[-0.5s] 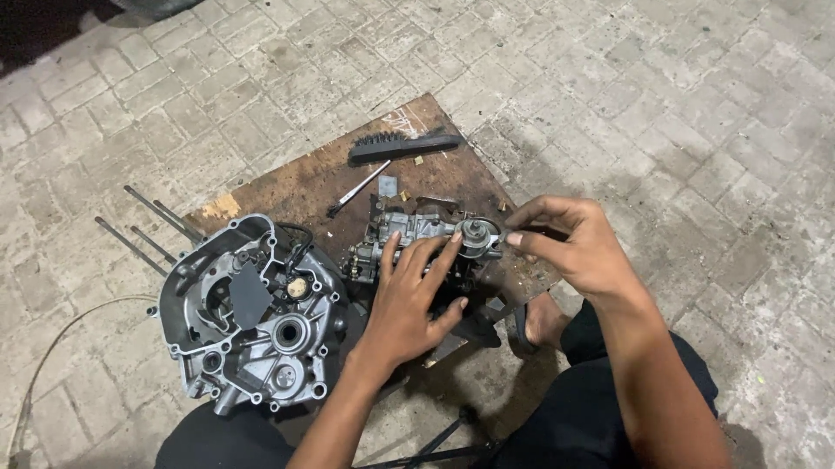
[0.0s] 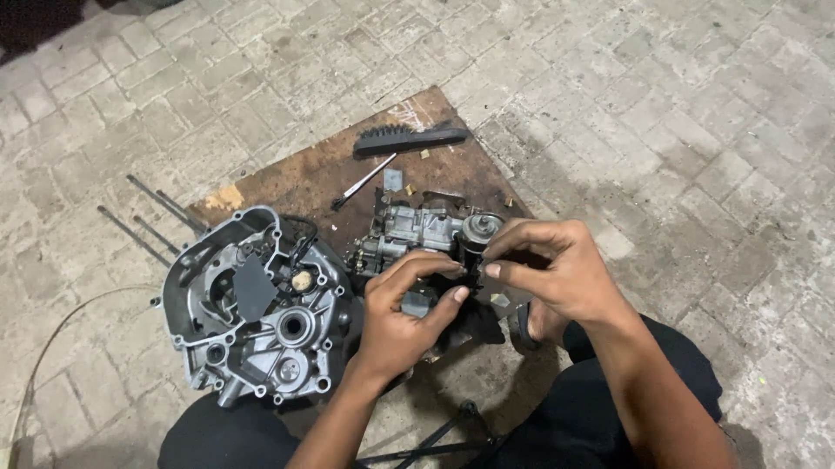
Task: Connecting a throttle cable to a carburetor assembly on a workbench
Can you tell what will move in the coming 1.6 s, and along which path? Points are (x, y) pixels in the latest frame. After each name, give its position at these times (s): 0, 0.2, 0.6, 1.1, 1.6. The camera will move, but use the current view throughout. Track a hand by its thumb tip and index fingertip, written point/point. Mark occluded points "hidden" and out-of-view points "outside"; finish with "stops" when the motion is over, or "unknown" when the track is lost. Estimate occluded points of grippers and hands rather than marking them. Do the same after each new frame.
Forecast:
small dark cable fitting: (481, 267) (472, 279) (462, 281) (461, 283) (503, 246)
left hand: (466, 288)/(459, 268) (467, 289)/(457, 267) (459, 291)/(452, 269) (456, 285)/(452, 266) (464, 288)/(457, 245)
right hand: (492, 275)/(488, 259) (486, 289)/(485, 267) (479, 290)/(473, 276) (474, 289)/(472, 286) (507, 239)/(517, 235)

